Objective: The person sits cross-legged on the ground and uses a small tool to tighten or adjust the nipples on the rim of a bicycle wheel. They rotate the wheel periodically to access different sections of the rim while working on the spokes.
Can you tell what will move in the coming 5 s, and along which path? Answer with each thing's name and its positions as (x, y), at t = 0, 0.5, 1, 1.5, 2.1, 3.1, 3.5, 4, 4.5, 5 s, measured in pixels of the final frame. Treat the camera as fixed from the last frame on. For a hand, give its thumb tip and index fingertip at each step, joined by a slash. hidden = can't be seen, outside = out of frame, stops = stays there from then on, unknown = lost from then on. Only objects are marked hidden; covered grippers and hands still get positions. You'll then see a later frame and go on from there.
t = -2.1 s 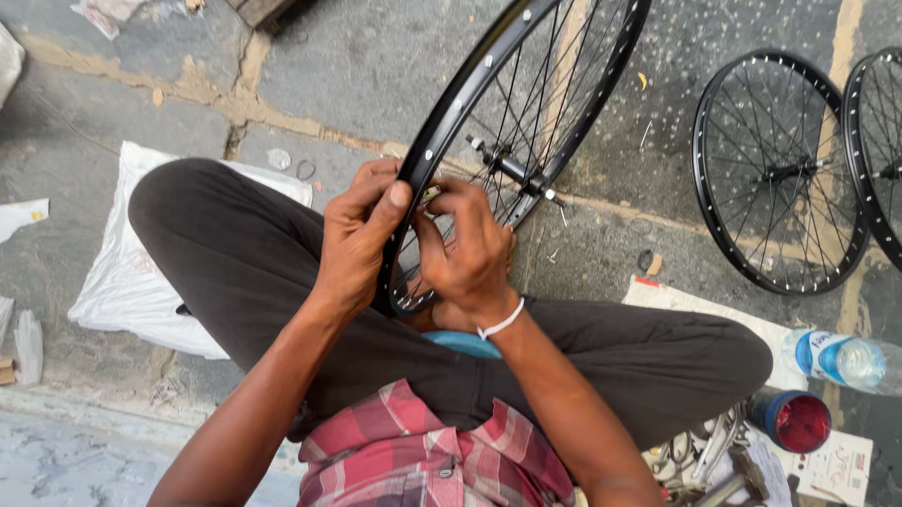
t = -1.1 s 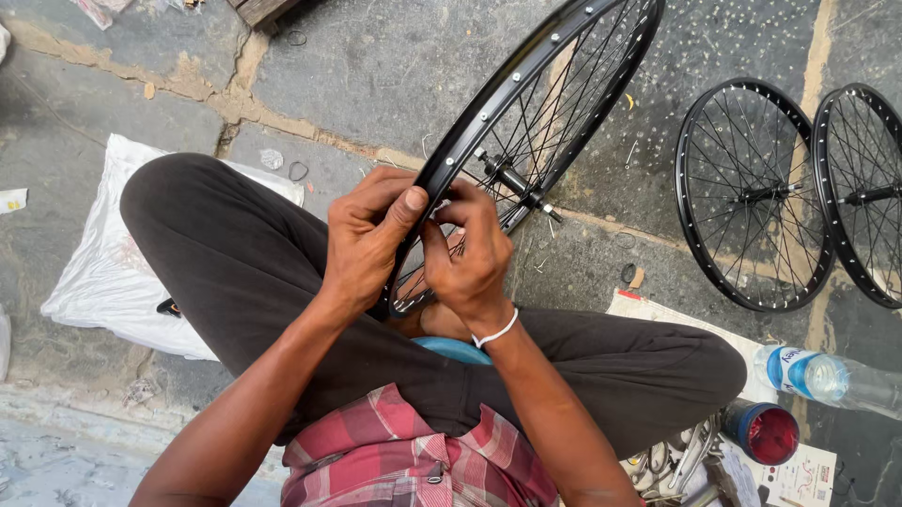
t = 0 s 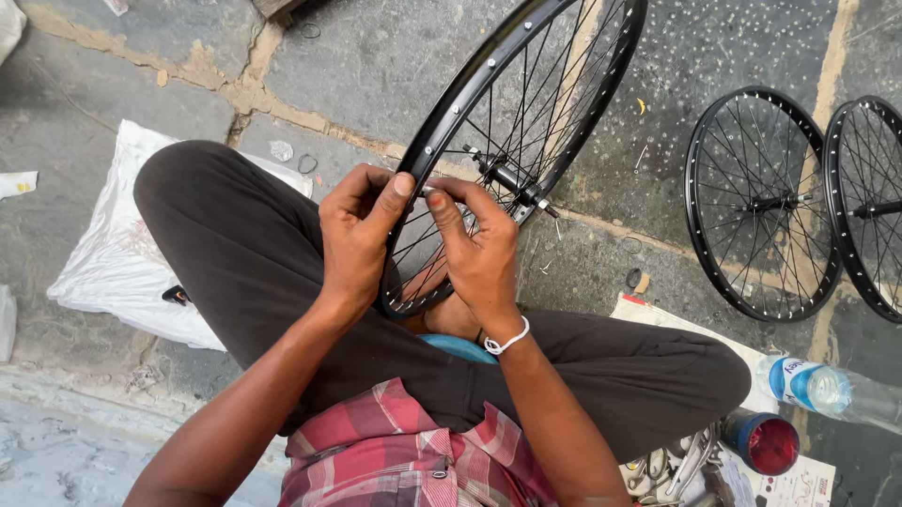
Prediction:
black spoked bicycle wheel: (507, 169) (511, 180) (516, 178) (514, 179) (522, 178) (516, 186) (523, 187) (513, 182) (517, 190) (513, 190)
small round metal spoke wrench: (427, 192) (434, 208) (440, 207) (443, 203) (450, 211) (434, 172) (436, 174) (432, 170) (436, 178) (443, 192)
left hand: (407, 187)/(407, 203) (410, 190)/(414, 204) (418, 196)/(420, 203) (423, 191)/(432, 186) (437, 189)/(442, 201) (419, 131)/(417, 137) (422, 147)/(420, 136) (418, 149)/(418, 156) (428, 152)/(422, 154) (434, 159)/(447, 157)
right hand: (438, 205)/(439, 192) (439, 222)/(433, 190) (453, 209)/(449, 193) (436, 217)/(461, 186) (436, 221)/(460, 200) (431, 191)/(432, 146) (424, 173)/(422, 139) (432, 176)/(438, 158) (433, 178)/(438, 146) (424, 181)/(444, 174)

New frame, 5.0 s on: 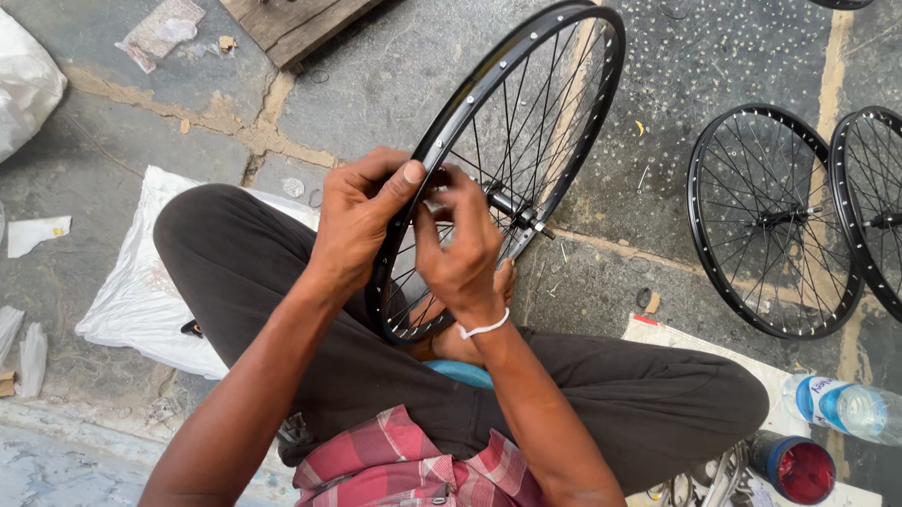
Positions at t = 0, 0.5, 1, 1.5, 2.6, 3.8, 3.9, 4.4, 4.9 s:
black spoked bicycle wheel: (500, 192) (464, 200) (505, 183) (505, 179) (503, 187) (512, 183) stops
small round metal spoke wrench: (435, 199) (450, 194) (430, 207) (429, 207) (424, 210) (418, 209) stops
left hand: (422, 166)/(436, 164) (413, 139)/(398, 193) (405, 190)/(402, 211) (407, 189)/(411, 205) (415, 187)/(428, 201) (393, 193)/(391, 218) (390, 193)/(388, 214) (386, 194)/(380, 204) (389, 195)/(387, 208)
right hand: (418, 189)/(436, 181) (445, 205)/(467, 186) (446, 212)/(437, 198) (418, 219)/(432, 193) (417, 225)/(436, 208) (420, 230)/(415, 190) (432, 218)/(421, 204) (420, 219)/(413, 194) (422, 227)/(417, 205)

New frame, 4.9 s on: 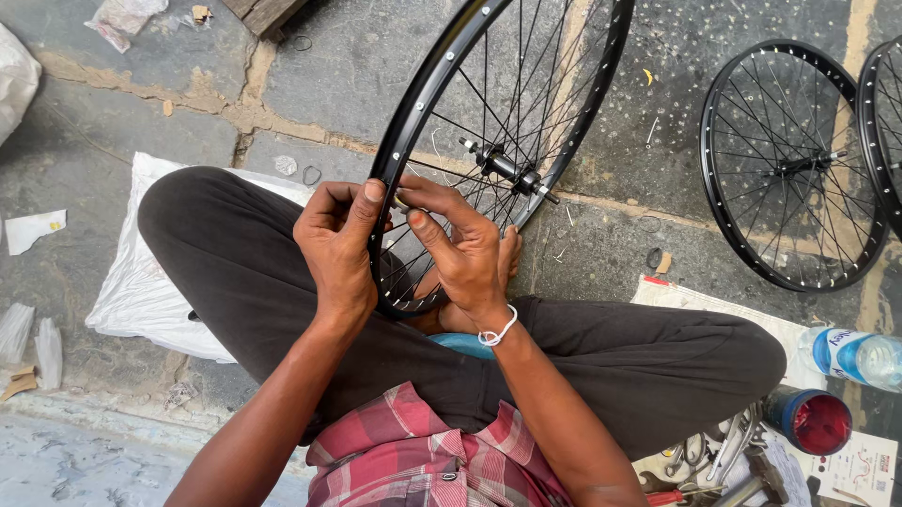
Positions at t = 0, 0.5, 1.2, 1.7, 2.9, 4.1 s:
small round metal spoke wrench: (399, 203) (397, 204) (402, 202) (401, 207) (415, 204) (432, 204)
left hand: (373, 191)/(373, 202) (366, 194)/(372, 206) (378, 192)/(376, 205) (375, 189)/(381, 196) (387, 204)/(391, 195) (391, 196)/(394, 230)
right hand: (411, 222)/(404, 198) (414, 216)/(402, 196) (423, 211)/(412, 198) (412, 218)/(404, 197) (414, 213)/(432, 201) (431, 213)/(437, 185)

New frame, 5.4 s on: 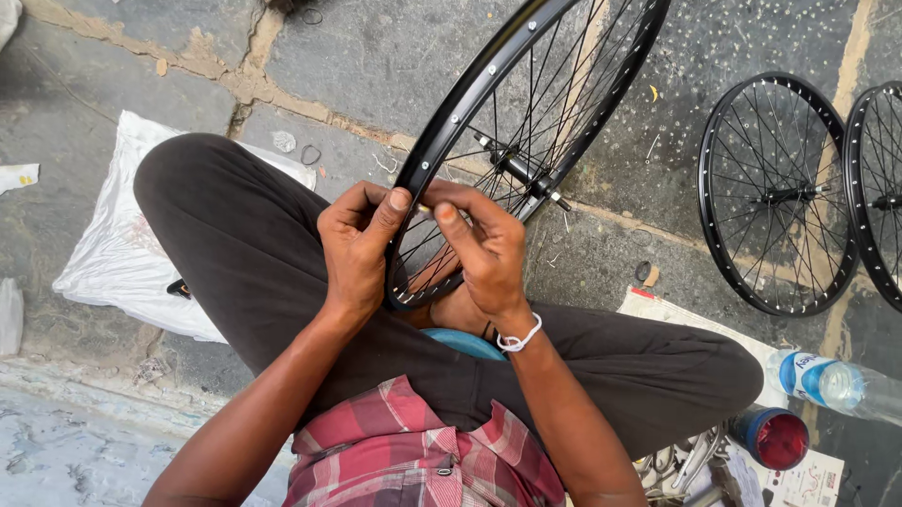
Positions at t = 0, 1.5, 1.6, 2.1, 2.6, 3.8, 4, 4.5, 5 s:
black spoked bicycle wheel: (519, 161) (520, 171) (527, 170) (530, 170) (523, 169) (522, 171) (497, 175) (510, 171) (512, 181)
small round metal spoke wrench: (426, 208) (475, 187) (466, 170) (431, 164) (430, 179) (453, 183) (481, 175) (441, 183) (451, 197)
left hand: (400, 195)/(403, 214) (432, 153)/(414, 182) (436, 146)/(420, 183) (415, 156)/(418, 164) (410, 155)/(411, 159) (446, 160)/(451, 166) (435, 112)/(418, 170) (417, 168)/(418, 174) (428, 167)/(422, 188)
right hand: (443, 210)/(431, 198) (470, 209)/(483, 192) (457, 190)/(476, 158) (414, 179)/(436, 156) (411, 202)/(409, 156) (440, 198)/(463, 173) (474, 194)/(497, 176) (435, 198)/(451, 175) (435, 204)/(437, 178)

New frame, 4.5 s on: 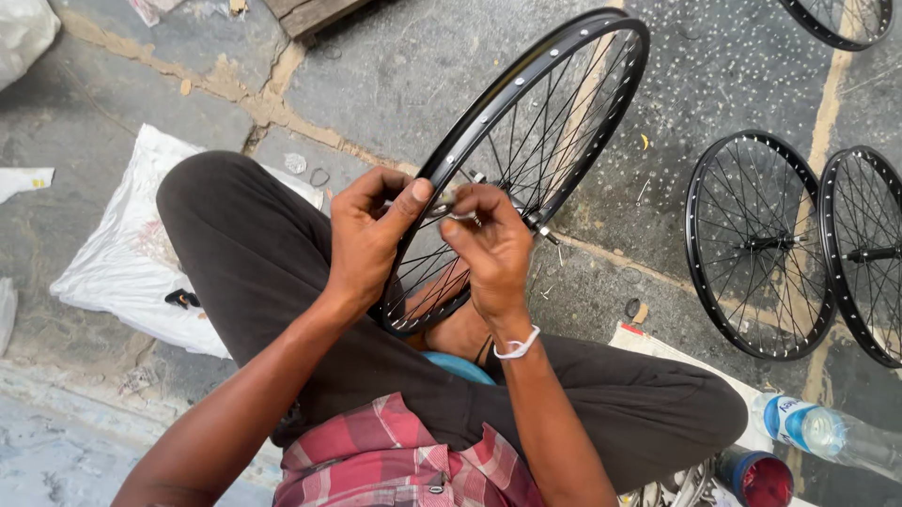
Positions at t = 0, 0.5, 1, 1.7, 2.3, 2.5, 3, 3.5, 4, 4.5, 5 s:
black spoked bicycle wheel: (510, 194) (512, 204) (513, 204) (518, 205) (512, 194) (530, 186) (527, 194) (528, 195) (530, 196) (517, 193) (516, 196)
small round metal spoke wrench: (445, 203) (453, 217) (452, 217) (452, 231) (475, 199) (465, 198) (445, 215) (451, 213) (452, 214) (431, 214) (427, 212)
left hand: (425, 187)/(425, 193) (435, 187)/(427, 207) (443, 197)/(455, 199) (446, 196)/(452, 206) (455, 132)/(429, 170) (448, 181)/(424, 208) (425, 202)/(418, 213) (428, 184)/(426, 192) (414, 166)/(438, 197) (407, 197)/(406, 215) (408, 197)/(410, 213)
right hand: (439, 216)/(454, 195) (439, 223)/(441, 198) (434, 220)/(454, 211) (441, 229)/(457, 222) (469, 218)/(482, 206) (457, 214)/(471, 188) (431, 238)/(444, 198) (439, 205)/(466, 198) (431, 231)/(454, 219) (430, 259)/(438, 193) (420, 225)/(442, 179)

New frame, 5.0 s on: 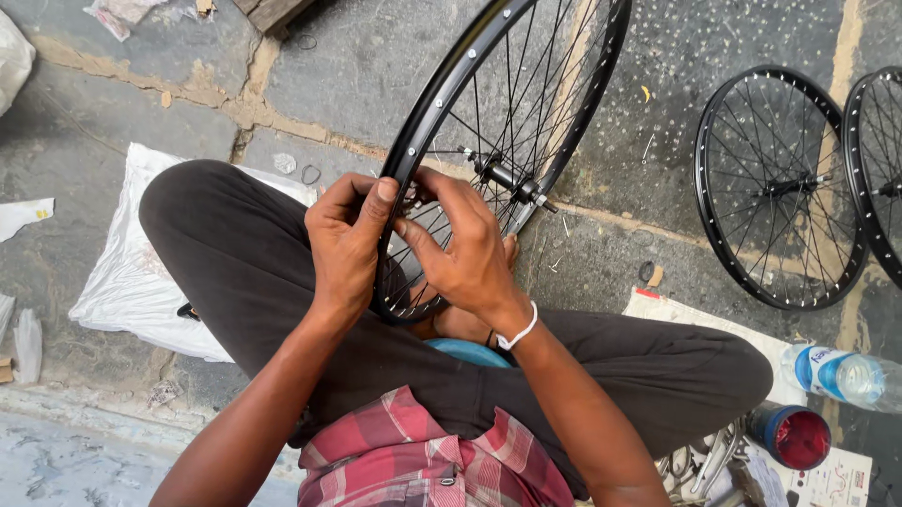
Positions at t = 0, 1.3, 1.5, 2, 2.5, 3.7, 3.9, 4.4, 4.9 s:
small round metal spoke wrench: (410, 199) (424, 198) (426, 199) (422, 201) (427, 188) (422, 189) (418, 193) (409, 178) (423, 185)
left hand: (388, 185)/(394, 201) (399, 181)/(401, 195) (397, 190)/(403, 195) (392, 188)/(400, 204) (407, 176)/(421, 197) (394, 161)/(400, 174) (403, 127)/(401, 186) (386, 161)/(387, 174) (409, 173)/(423, 166)
right hand: (405, 213)/(422, 161) (431, 199)/(436, 177) (427, 220)/(421, 173) (413, 225)/(416, 181) (417, 213)/(435, 207) (426, 184)/(432, 169) (422, 209)/(425, 199) (419, 219)/(408, 153) (414, 197)/(426, 196)

